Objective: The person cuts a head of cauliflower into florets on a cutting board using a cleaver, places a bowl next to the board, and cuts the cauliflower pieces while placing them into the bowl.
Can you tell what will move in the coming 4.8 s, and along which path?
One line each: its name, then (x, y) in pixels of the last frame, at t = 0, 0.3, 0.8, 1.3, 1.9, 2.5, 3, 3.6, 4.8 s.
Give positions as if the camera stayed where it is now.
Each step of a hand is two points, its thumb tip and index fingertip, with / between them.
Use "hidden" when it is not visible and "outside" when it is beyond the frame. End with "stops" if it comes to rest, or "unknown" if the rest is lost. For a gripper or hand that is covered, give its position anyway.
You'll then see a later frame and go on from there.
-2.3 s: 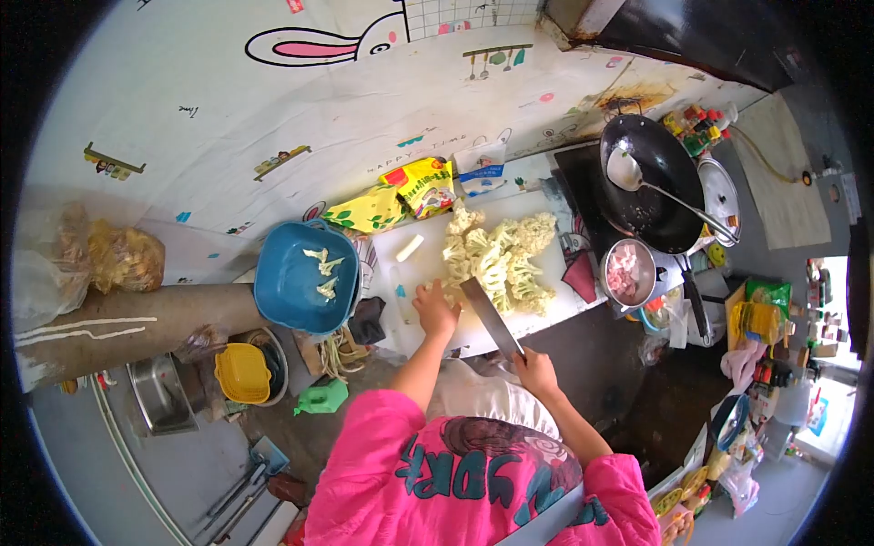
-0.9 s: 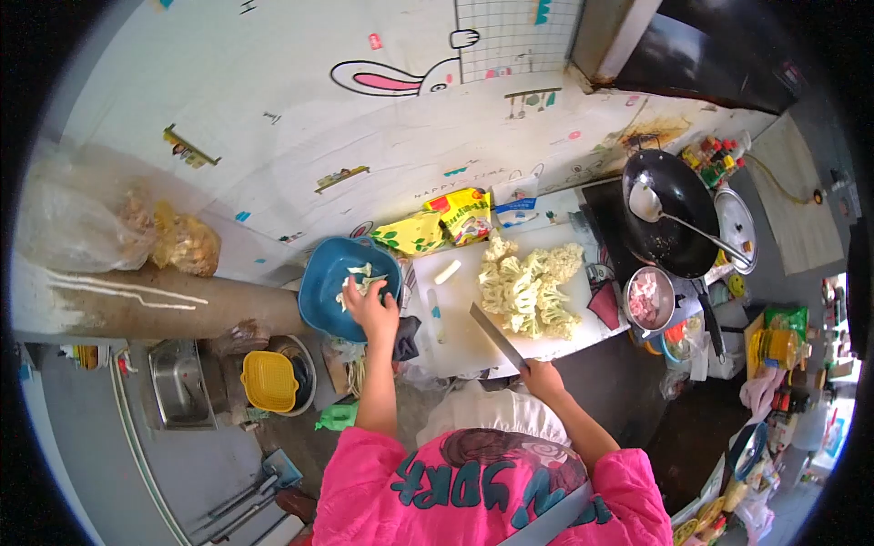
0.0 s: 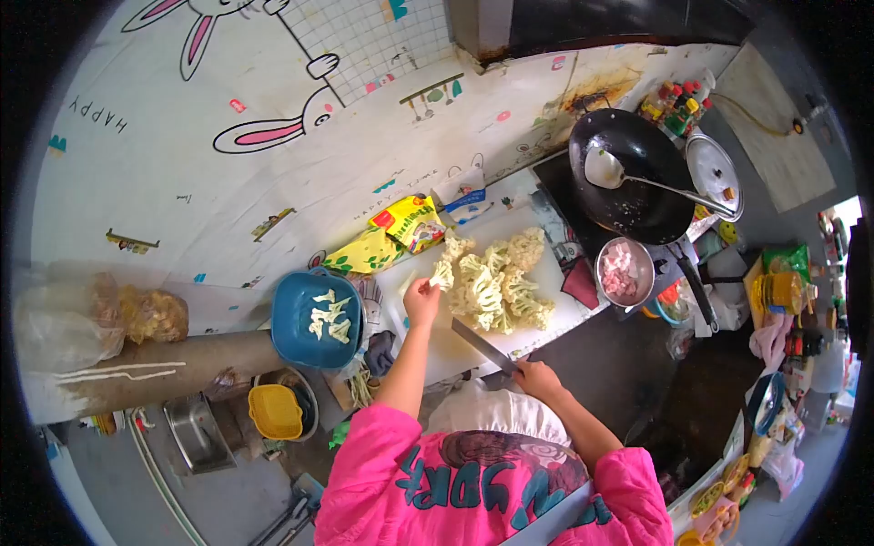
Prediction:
cauliflower floret: (442, 276) (415, 319) (426, 334) (426, 332) (430, 324) (430, 322) (431, 327) (430, 330) (425, 338)
left hand: (439, 286)/(431, 282) (424, 333)/(423, 325) (433, 342)/(418, 323) (431, 340)/(421, 320) (437, 331)/(429, 322) (434, 334)/(424, 324) (430, 339)/(422, 324) (433, 339)/(426, 323) (434, 342)/(421, 334)

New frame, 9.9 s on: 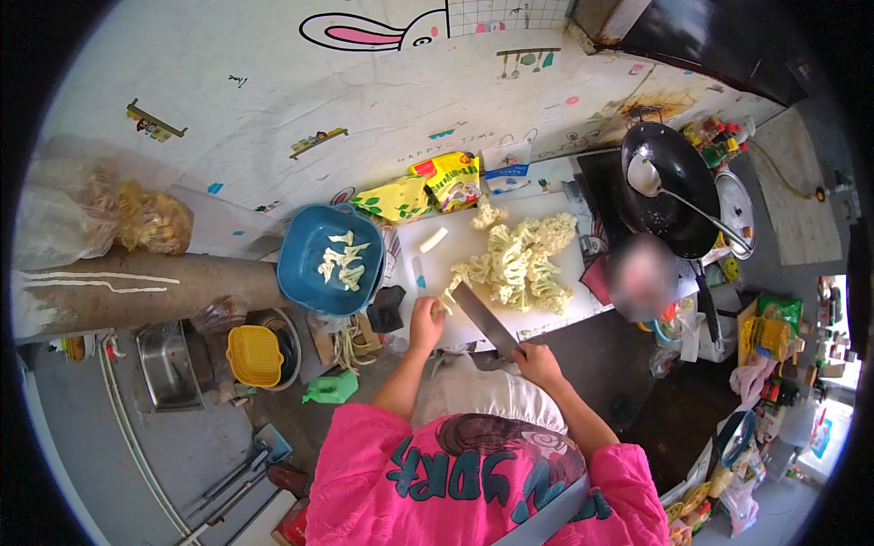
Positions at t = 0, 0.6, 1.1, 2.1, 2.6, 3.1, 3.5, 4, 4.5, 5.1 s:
steel cleaver: (486, 321) (482, 324) (482, 324) (480, 327) (476, 325) (480, 323) (503, 318) (511, 321) (514, 324) (497, 318)
cauliflower floret: (442, 306) (441, 306) (442, 311) (439, 308) (437, 308) (438, 301) (454, 288) (463, 277) (463, 277) (422, 260)
left hand: (442, 312)/(436, 303) (444, 310)/(436, 301) (444, 312)/(438, 303) (437, 315)/(435, 304) (436, 313)/(433, 302) (437, 312)/(431, 304) (454, 302)/(442, 272) (476, 285)/(450, 263) (466, 288)/(449, 267) (430, 271)/(410, 252)
right hand: (515, 352)/(521, 354) (513, 353)/(519, 355) (512, 351)/(518, 354) (512, 353)/(517, 355) (508, 351)/(513, 354) (511, 351)/(516, 352) (527, 351)/(531, 352) (533, 354)/(537, 358) (536, 358)/(540, 360) (520, 349)/(526, 351)

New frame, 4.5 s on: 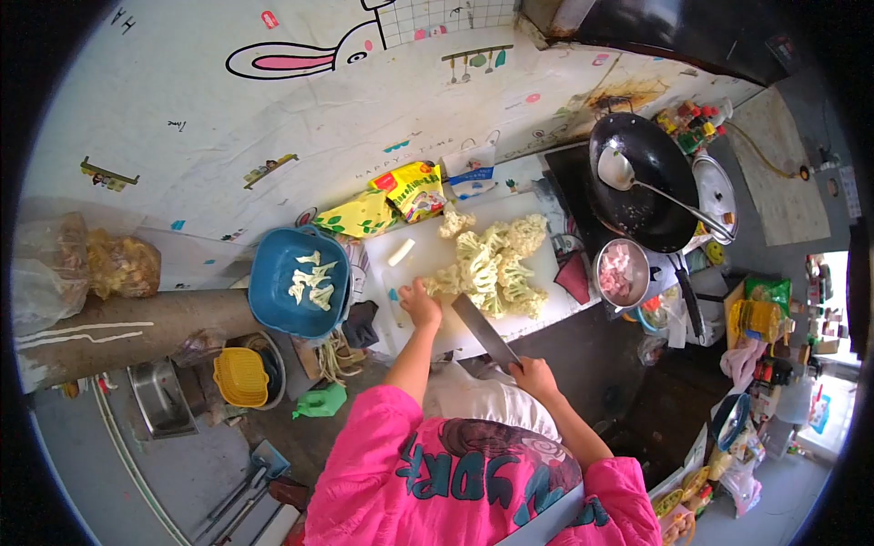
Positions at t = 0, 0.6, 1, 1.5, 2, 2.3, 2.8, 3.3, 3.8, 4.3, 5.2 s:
steel cleaver: (488, 333) (470, 328) (463, 324) (465, 324) (466, 325) (463, 324) (468, 328) (484, 339) (477, 332) (472, 331) (463, 322)
cauliflower floret: (436, 285) (391, 274) (320, 276) (314, 287) hidden hidden hidden hidden hidden hidden hidden
small cauliflower pieces: hidden (434, 323) (434, 323) (435, 324) (404, 315) (321, 294) (316, 293) hidden hidden hidden hidden
cauliflower floret: hidden hidden hidden (446, 277) (446, 277) (446, 277) (446, 277) (450, 275) (419, 300) stops
left hand: (438, 298)/(419, 279) (396, 288)/(375, 270) (323, 286)/(294, 273) (434, 332)/(435, 314) (409, 319)/(403, 307) (328, 296)/(316, 286) (391, 293)/(386, 282) (452, 284)/(446, 269) (416, 315)/(420, 301) stops
right hand: (512, 365)/(517, 367) (495, 358)/(502, 359) (489, 356)/(496, 356) (490, 355)/(498, 357) (491, 356)/(497, 357) (488, 355)/(494, 355) (498, 358)/(500, 356) (513, 369)/(512, 366) (506, 363)/(509, 361) (502, 364)/(507, 357) (488, 354)/(496, 354)

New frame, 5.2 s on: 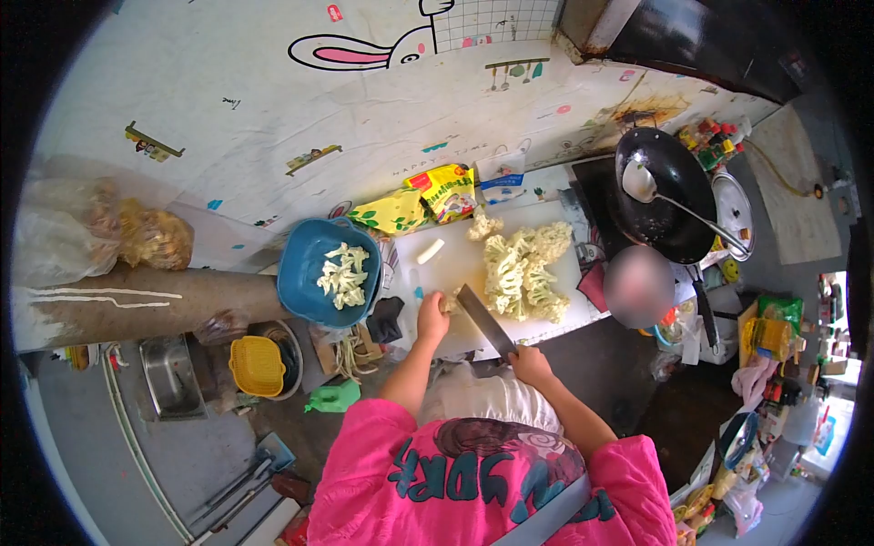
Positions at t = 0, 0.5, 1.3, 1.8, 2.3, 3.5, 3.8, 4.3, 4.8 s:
left hand: (447, 312)/(443, 298) (439, 315)/(438, 303) (440, 317)/(439, 304) (441, 315)/(436, 305) (439, 319)/(429, 313) (454, 308)/(441, 306) stops

